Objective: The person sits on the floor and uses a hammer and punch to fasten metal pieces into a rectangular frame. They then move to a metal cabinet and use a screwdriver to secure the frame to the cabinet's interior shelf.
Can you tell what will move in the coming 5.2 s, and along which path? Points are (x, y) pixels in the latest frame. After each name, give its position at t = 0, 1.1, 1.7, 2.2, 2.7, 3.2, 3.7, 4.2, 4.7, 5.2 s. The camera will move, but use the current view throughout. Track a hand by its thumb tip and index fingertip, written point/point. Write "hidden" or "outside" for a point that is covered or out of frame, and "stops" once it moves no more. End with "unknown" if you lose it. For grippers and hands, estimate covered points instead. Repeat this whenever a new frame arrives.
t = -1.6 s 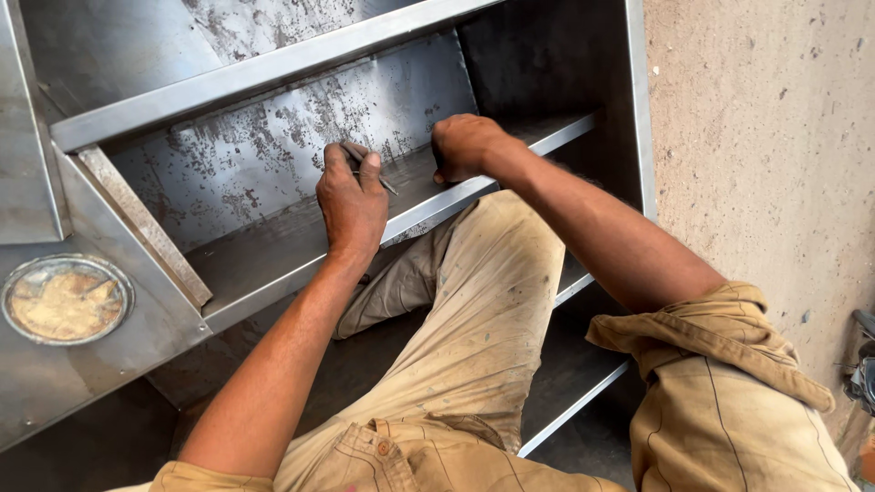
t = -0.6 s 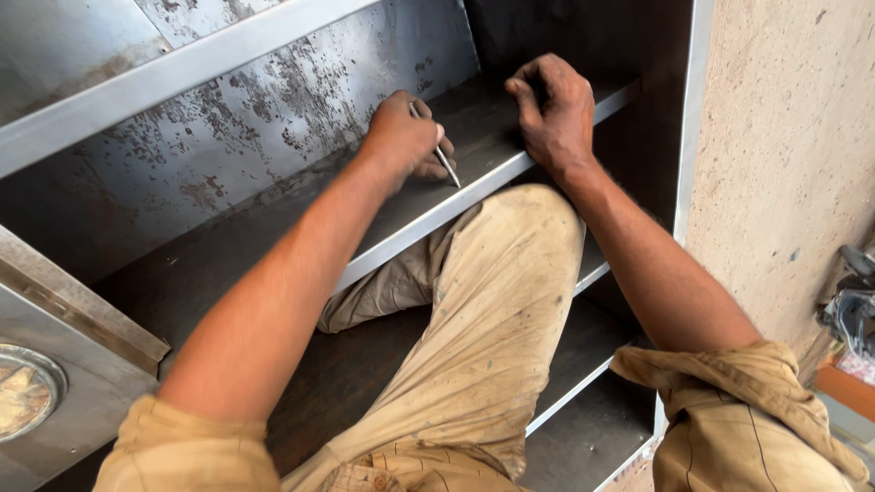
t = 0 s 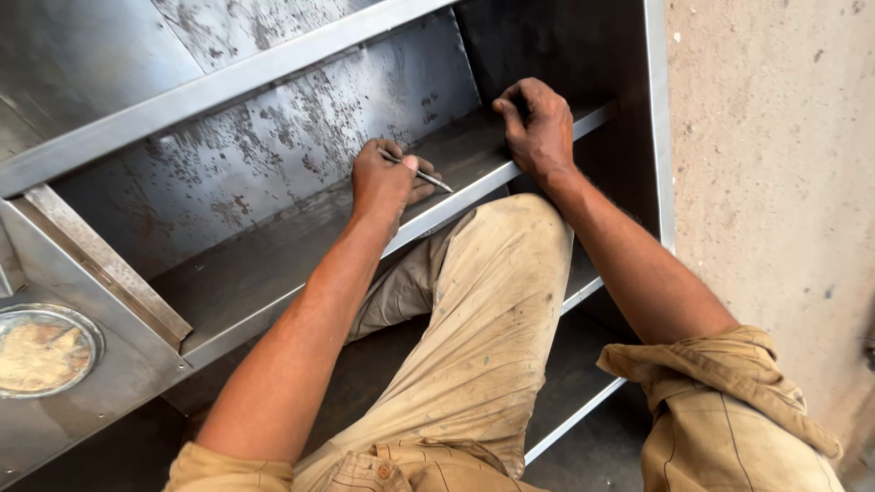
pointed metal punch: (416, 171) (309, 185) (323, 191) (325, 193) (322, 193) (308, 195) (314, 210) (237, 206) (294, 130) (347, 60)
small metal nail: hidden (448, 179) (456, 185) (449, 172) (442, 159) (377, 44) (358, 39) hidden hidden hidden
left hand: (416, 157)/(407, 146) (331, 183)/(315, 178) (340, 188)/(325, 180) (344, 192)/(328, 184) (342, 191)/(322, 181) (328, 193)/(316, 184) (323, 196)/(312, 187) (208, 165)/(232, 181) (222, 157)/(259, 138) (298, 204)/(291, 237)
right hand: (499, 101)/(508, 104) (433, 178)/(443, 167) (441, 185)/(453, 175) (445, 193)/(453, 187) (430, 140)/(441, 136) (384, 59)/(378, 45) (367, 48)/(356, 48) (316, 130)/(299, 116) (272, 185)/(261, 165) (354, 78)/(338, 74)

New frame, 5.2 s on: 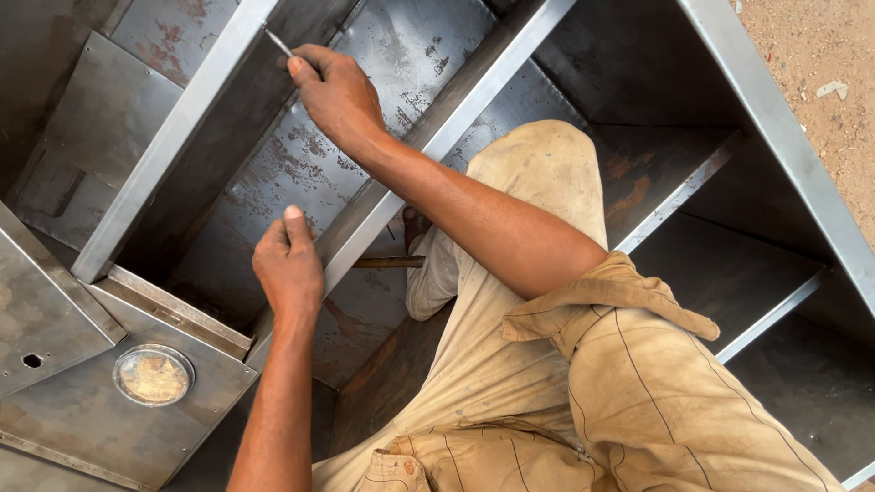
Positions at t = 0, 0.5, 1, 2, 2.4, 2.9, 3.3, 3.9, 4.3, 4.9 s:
pointed metal punch: (283, 46) (287, 39) (289, 38) (289, 37) (279, 37) (309, 7) (316, 22) (325, 43) hidden hidden
small metal nail: hidden hidden hidden (298, 217) (313, 211) (307, 134) (302, 66) (264, 36) hidden hidden
left hand: (293, 207)/(310, 237) (312, 204)/(324, 242) (314, 200)/(323, 239) (308, 217)/(309, 207) (303, 217)/(306, 208) (267, 99)/(284, 93) (285, 56)/(279, 40) (274, 52)/(275, 38) (277, 39)/(298, 38) (266, 25)/(294, 46)
right hand: (294, 62)/(289, 64) (297, 49)/(291, 41) (294, 50)/(285, 56) (304, 48)/(283, 39) (285, 51)/(269, 44) (328, 18)/(321, 28) outside/(322, 35) (305, 6)/(312, 39) (310, 13)/(324, 47) (308, 6)/(306, 36)

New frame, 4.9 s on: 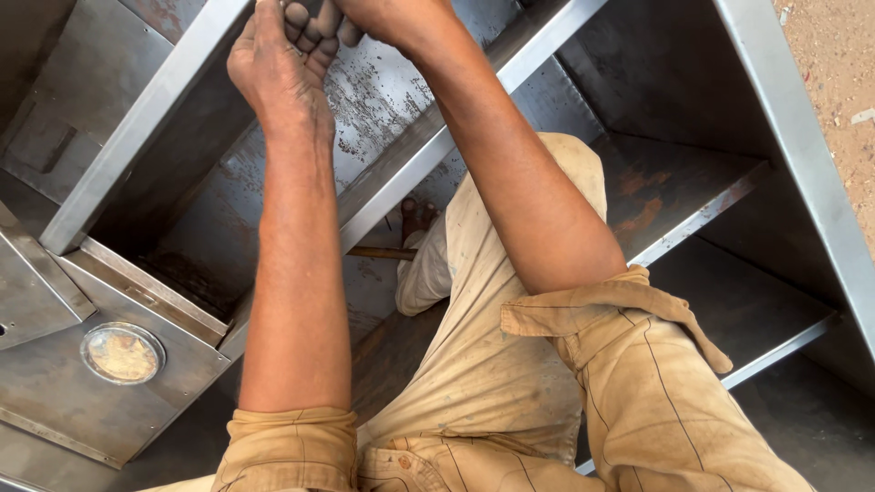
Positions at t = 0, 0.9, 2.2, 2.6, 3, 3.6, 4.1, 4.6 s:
pointed metal punch: hidden (286, 9) outside outside outside outside (285, 7) (284, 7)
small metal nail: hidden (314, 185) hidden (278, 13) outside outside (300, 93) (328, 177)
left hand: outside/(295, 19) (320, 189)/(332, 199) (306, 112)/(317, 117) (283, 24)/(294, 26) (271, 3)/(283, 5) (270, 6)/(284, 1) (322, 146)/(334, 150) (325, 184)/(327, 186)
right hand: outside/(312, 8) (298, 21)/(290, 28) (292, 7)/(289, 7) (325, 9)/(334, 24) outside outside/(337, 22) (292, 17)/(299, 30) (292, 10)/(283, 22)

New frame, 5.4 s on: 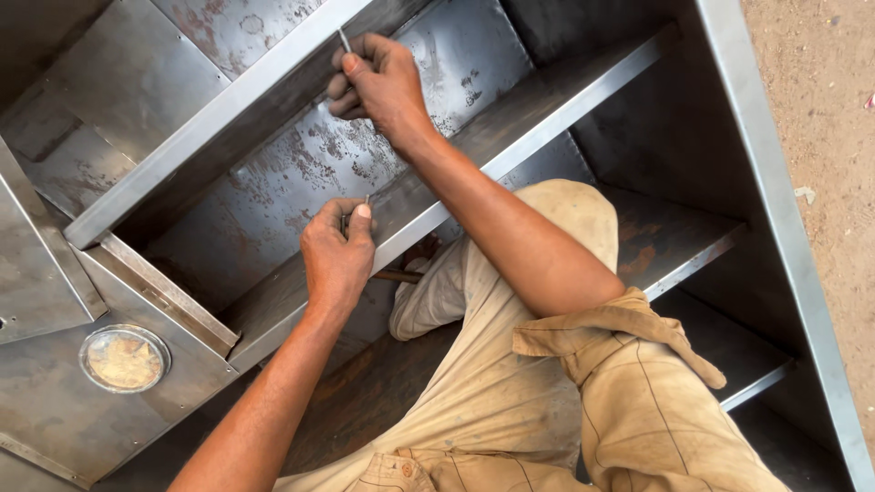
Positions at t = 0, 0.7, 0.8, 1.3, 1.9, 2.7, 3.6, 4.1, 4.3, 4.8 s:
pointed metal punch: (347, 45) (345, 42) (365, 61) (402, 65) (368, 44) (340, 43) (350, 50) (343, 44) (346, 40) (343, 32)
small metal nail: (366, 200) (337, 114) (331, 96) (334, 39) (323, 44) (364, 220) (356, 212) (360, 201) (359, 198) (351, 140)
left hand: (364, 207)/(365, 206) (343, 149)/(347, 151) (337, 107)/(342, 109) (334, 47)/(344, 50) (319, 61)/(320, 56) (349, 209)/(356, 217) (341, 200)/(345, 204) (351, 204)/(352, 207) (349, 203)/(353, 199) (344, 198)/(351, 198)
right hand: (346, 51)/(339, 63) (359, 54)/(359, 64) (375, 75)/(381, 74) (387, 34)/(384, 56) (375, 54)/(379, 68) (342, 46)/(324, 61) (347, 36)/(359, 77) (343, 42)/(342, 80) (350, 39)/(351, 79) (343, 27)/(339, 59)

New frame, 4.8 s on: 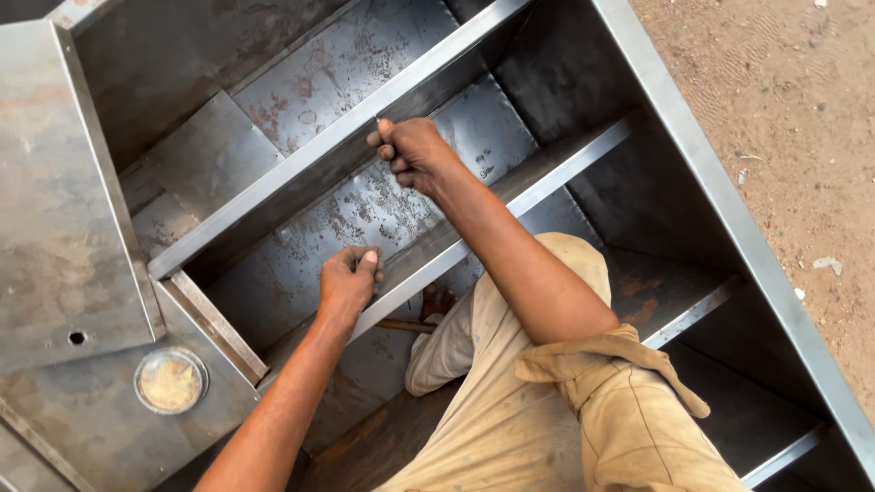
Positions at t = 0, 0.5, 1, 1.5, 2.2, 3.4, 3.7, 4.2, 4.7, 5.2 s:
pointed metal punch: (380, 123) (417, 121) (412, 105) (412, 107) (404, 124) (404, 133) (385, 131) (381, 134) (384, 131) (378, 135)
small metal nail: (381, 204) (377, 149) (372, 122) (372, 121) (371, 123) hidden hidden (365, 284) stops
left hand: (372, 253)/(378, 253) (382, 157)/(390, 159) (375, 125)/(384, 128) (374, 125)/(382, 124) (371, 125)/(385, 126) (387, 134)/(404, 139) (360, 213)/(375, 218) (361, 284)/(364, 295) stops
right hand: (380, 119)/(376, 142) (415, 123)/(424, 144) (416, 108)/(421, 135) (415, 110)/(422, 136) (410, 130)/(410, 141) (411, 135)/(417, 141) (395, 141)/(398, 155) (385, 139)/(379, 154) (390, 149)/(377, 148) (372, 145)/(362, 157)

